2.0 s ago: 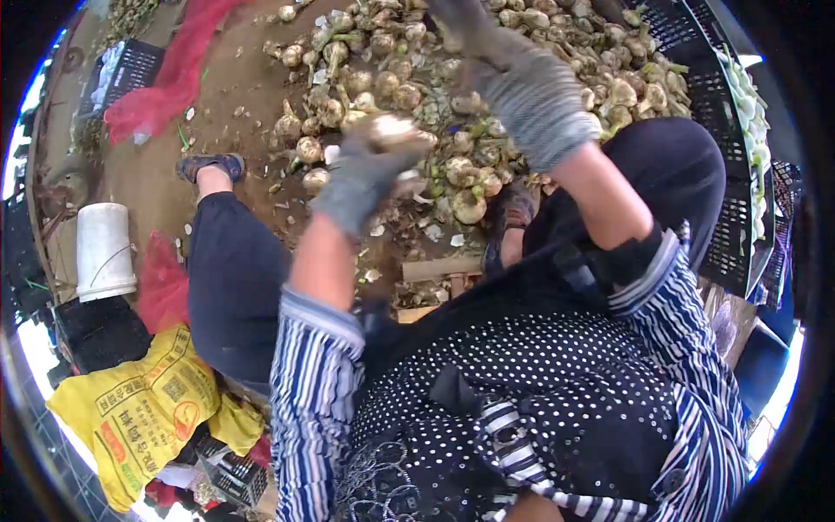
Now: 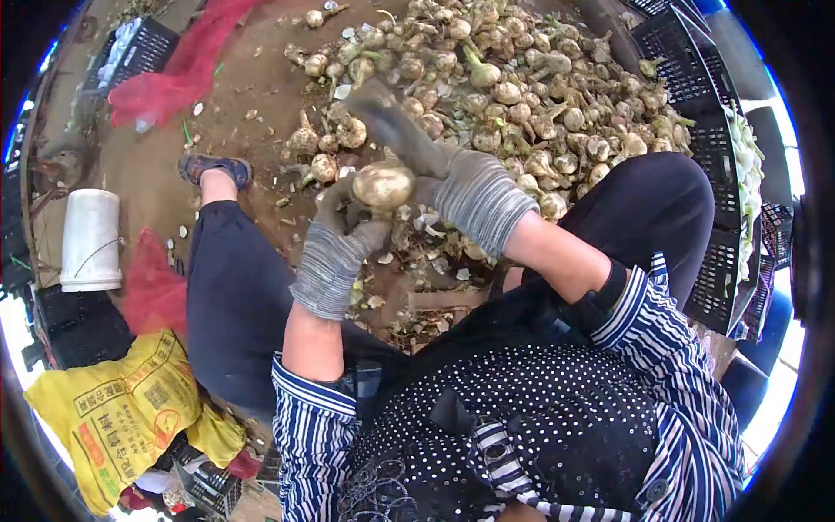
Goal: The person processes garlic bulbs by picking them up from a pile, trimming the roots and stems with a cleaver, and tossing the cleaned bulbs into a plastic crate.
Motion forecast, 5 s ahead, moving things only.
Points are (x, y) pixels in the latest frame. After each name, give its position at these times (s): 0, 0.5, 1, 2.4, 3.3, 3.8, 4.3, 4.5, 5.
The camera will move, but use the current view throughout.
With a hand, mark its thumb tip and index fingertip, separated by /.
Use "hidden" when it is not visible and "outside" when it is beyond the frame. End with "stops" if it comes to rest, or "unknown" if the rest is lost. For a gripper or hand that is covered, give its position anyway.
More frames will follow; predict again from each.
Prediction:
steel cleaver: (395, 128) (356, 251) (471, 90) (429, 166) (364, 226) (407, 221) (501, 85) (526, 93) (477, 86)
large garlic bulb: (382, 185) (366, 205) (425, 182) hidden hidden hidden hidden hidden hidden
muddy garlic bulb: (351, 132) (351, 132) (351, 132) (303, 199) (371, 198) (401, 197) (481, 180) hidden hidden
long-stemmed garlic bulb: (333, 201) (333, 201) (333, 201) (333, 201) (333, 201) (333, 201) (333, 201) (336, 192) (345, 173)
left hand: (387, 215)/(368, 182) (398, 222)/(393, 192) (467, 205)/(448, 172) (321, 206)/(305, 195) (409, 256)/(403, 215) (433, 235)/(432, 214) (456, 188)/(445, 169) (356, 177)/(333, 164) (336, 157)/(340, 165)
right hand: (420, 181)/(416, 164) (439, 232)/(422, 201) (502, 138)/(506, 126) (468, 207)/(476, 192) (442, 227)/(439, 204) (469, 199)/(467, 181) (515, 146)/(521, 136) (515, 136)/(525, 121) (491, 147)/(500, 137)

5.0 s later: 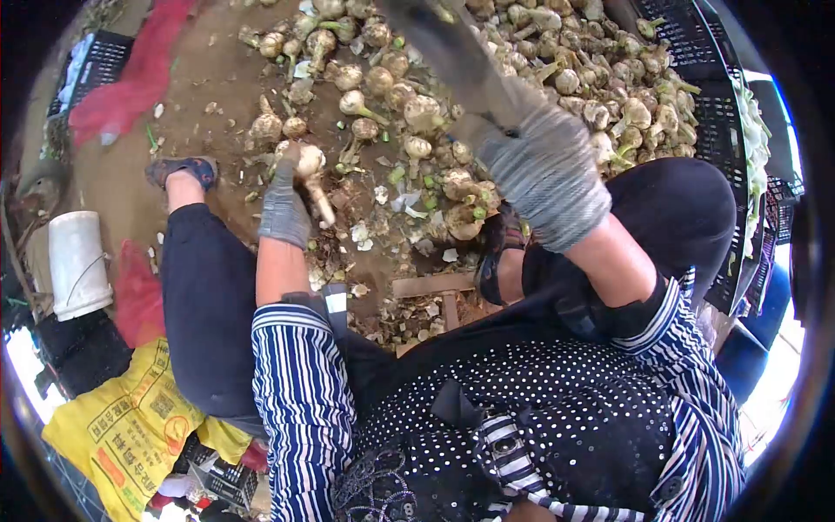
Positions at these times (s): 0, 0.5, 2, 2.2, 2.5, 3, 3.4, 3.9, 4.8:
steel cleaver: (446, 50) (337, 287) (513, 37) (556, 47) (502, 48) (340, 208) (346, 275) (377, 116) (548, 43)
long-stemmed garlic bulb: (308, 162) (351, 223) (496, 159) hidden hidden hidden hidden hidden hidden
round garlic bulb: (289, 156) (289, 156) (289, 156) (290, 156) (292, 155) (349, 166) (350, 224) (272, 232) hidden
left hand: (295, 147)/(305, 152) (371, 239)/(376, 216) (433, 178)/(431, 162) (341, 153)/(320, 142) (304, 161)/(269, 147) (378, 207)/(389, 172) (362, 254)/(369, 223) (252, 229)/(262, 195) (370, 139)/(346, 132)
right hand: (469, 127)/(480, 112) (441, 284)/(427, 220) (484, 83)/(496, 55) (526, 113)/(522, 109) (493, 97)/(494, 106) (450, 205)/(433, 171) (444, 238)/(420, 200) (414, 180)/(418, 163) (529, 103)/(531, 119)

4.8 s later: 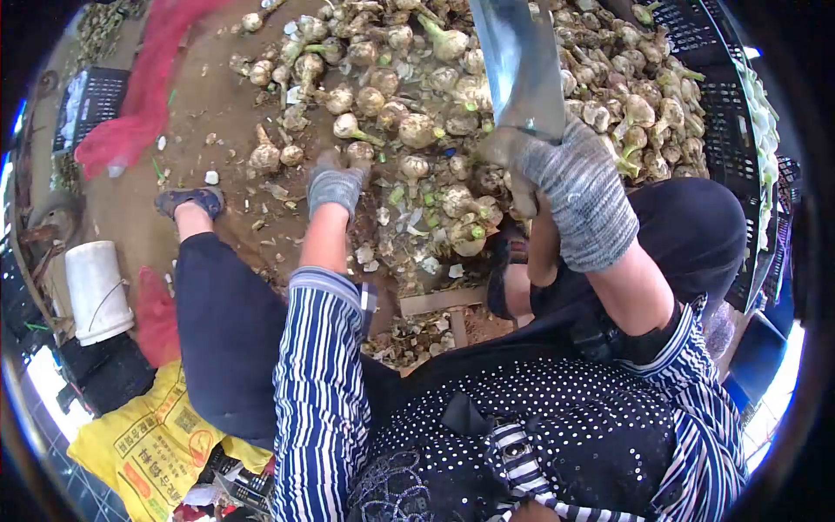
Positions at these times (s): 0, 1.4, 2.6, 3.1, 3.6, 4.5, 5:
steel cleaver: (519, 65) (338, 138) (413, 121) (390, 151) (342, 202) (342, 300) (369, 226)
green-stemmed garlic bulb: (360, 153) (293, 288) (259, 199) hidden hidden hidden hidden
large brown-stemmed garlic bulb: (265, 158) (265, 158) (265, 158) (293, 259) (333, 208) (344, 228) (339, 253)
left hand: (365, 163)/(342, 157) (324, 294)/(284, 260) (235, 168)/(255, 161) (307, 299)/(270, 250) (343, 251)/(347, 212) (376, 288)/(353, 236) (385, 311)/(344, 241)
right hand: (499, 142)/(506, 155) (389, 235)/(395, 202) (426, 187)/(429, 171) (430, 184)/(434, 164) (421, 237)/(417, 223) (422, 274)/(415, 257) (469, 236)/(467, 213)

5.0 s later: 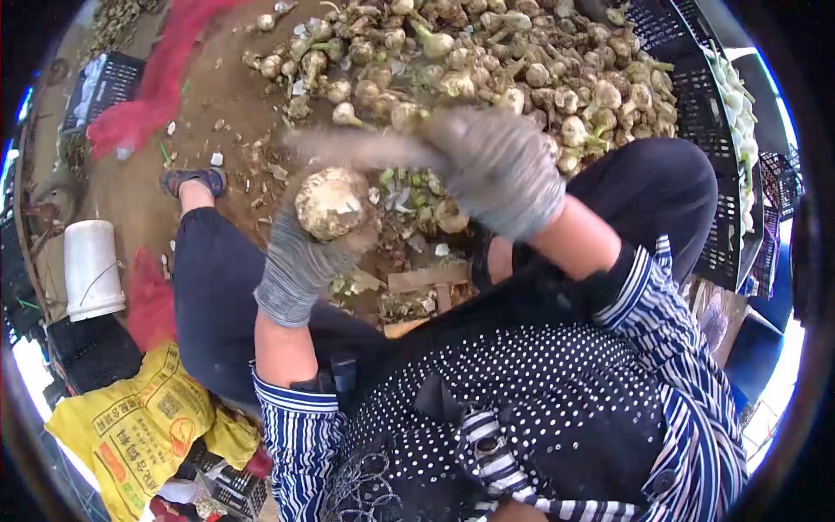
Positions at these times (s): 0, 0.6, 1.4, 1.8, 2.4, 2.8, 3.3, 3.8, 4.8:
steel cleaver: (359, 147) (513, 28) (362, 103) (350, 150) (330, 165) (427, 73) (491, 76) (366, 115) (307, 219)
large brown-stemmed garlic bulb: (331, 202) (480, 125) hidden hidden hidden hidden hidden hidden hidden
small garlic bulb: (293, 137) (293, 137) (282, 130) (219, 217) (304, 173) hidden hidden hidden hidden
left hand: (369, 233)/(337, 172) (449, 122)/(428, 112) (283, 125)/(286, 127) (237, 204)/(222, 192) (335, 188)/(330, 176) (335, 185)/(334, 192) (408, 213)/(399, 189) (330, 173)/(330, 161) (366, 217)/(357, 173)
right hand: (441, 156)/(439, 140) (486, 85)/(493, 65) (402, 132)/(418, 129) (386, 181)/(400, 173) (371, 186)/(384, 177) (422, 105)/(431, 91) (483, 93)/(477, 81) (413, 158)/(418, 151) (393, 204)/(385, 185)

